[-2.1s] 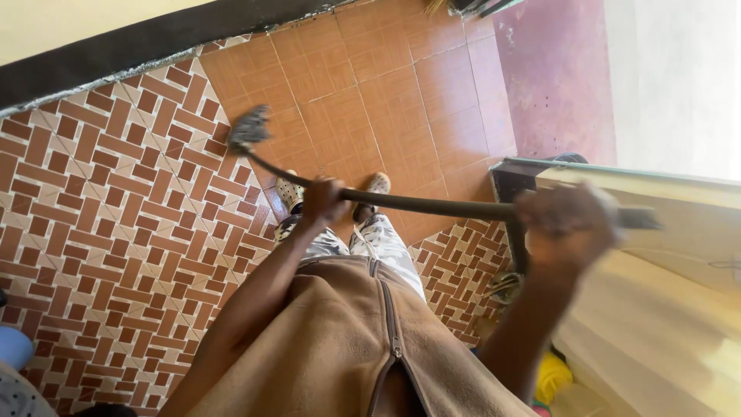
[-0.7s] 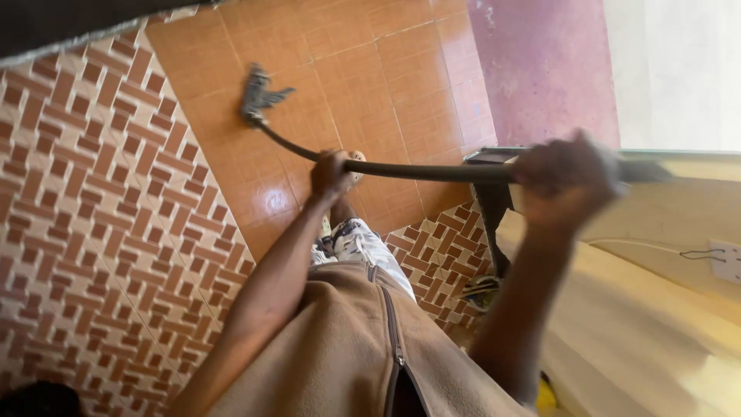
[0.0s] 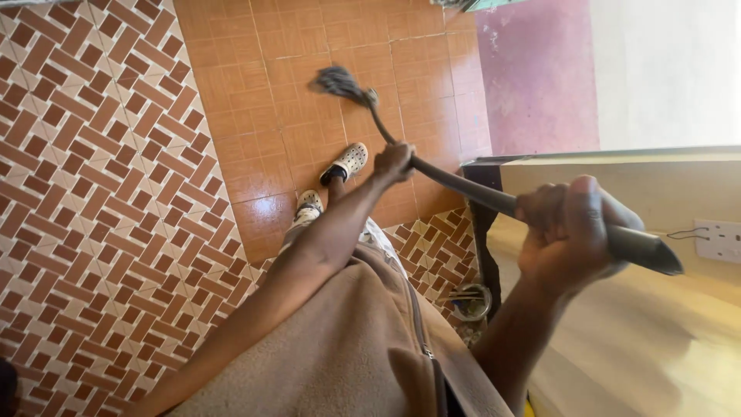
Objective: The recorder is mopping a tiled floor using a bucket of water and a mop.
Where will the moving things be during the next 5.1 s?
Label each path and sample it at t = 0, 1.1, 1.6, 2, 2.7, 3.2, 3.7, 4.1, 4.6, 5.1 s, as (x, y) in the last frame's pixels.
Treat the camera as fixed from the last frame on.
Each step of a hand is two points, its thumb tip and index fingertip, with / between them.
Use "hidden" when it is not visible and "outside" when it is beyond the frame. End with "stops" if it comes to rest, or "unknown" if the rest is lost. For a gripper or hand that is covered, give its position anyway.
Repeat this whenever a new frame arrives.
mop with dark handle and grey head: (434, 173) (486, 116) (608, 105) (499, 140) (506, 150) (494, 197) (460, 215) (549, 134) (541, 195) (478, 224)
left hand: (410, 163)/(409, 158) (430, 132)/(421, 129) (551, 124)/(539, 120) (445, 154)/(441, 154) (491, 152)/(481, 147) (464, 198)/(445, 202) (413, 218)/(404, 224) (487, 135)/(484, 138) (507, 196)/(500, 204) (427, 222)/(423, 222)
right hand: (587, 181)/(575, 231) (691, 71)/(684, 97) outside outside/(720, 115) unknown

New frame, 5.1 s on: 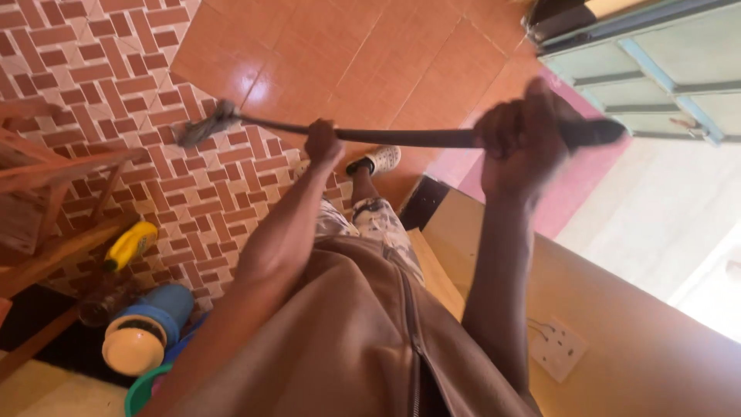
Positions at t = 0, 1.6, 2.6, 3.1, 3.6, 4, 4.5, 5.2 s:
mop with dark handle and grey head: (368, 136) (453, 115) (410, 127) (540, 138) (485, 170) (310, 51) (452, 47) (455, 147)
left hand: (338, 138)/(336, 137) (431, 111)/(430, 110) (386, 129)/(379, 128) (508, 138)/(504, 137) (453, 162)/(446, 156) (291, 63)/(272, 53) (425, 67)/(424, 48) (425, 146)/(406, 144)
right hand: (539, 95)/(532, 143) (666, 144)/(662, 152) (674, 96)/(631, 125) outside outside/(726, 288) (481, 45)/(466, 63) (677, 55)/(645, 85) outside/(719, 274)

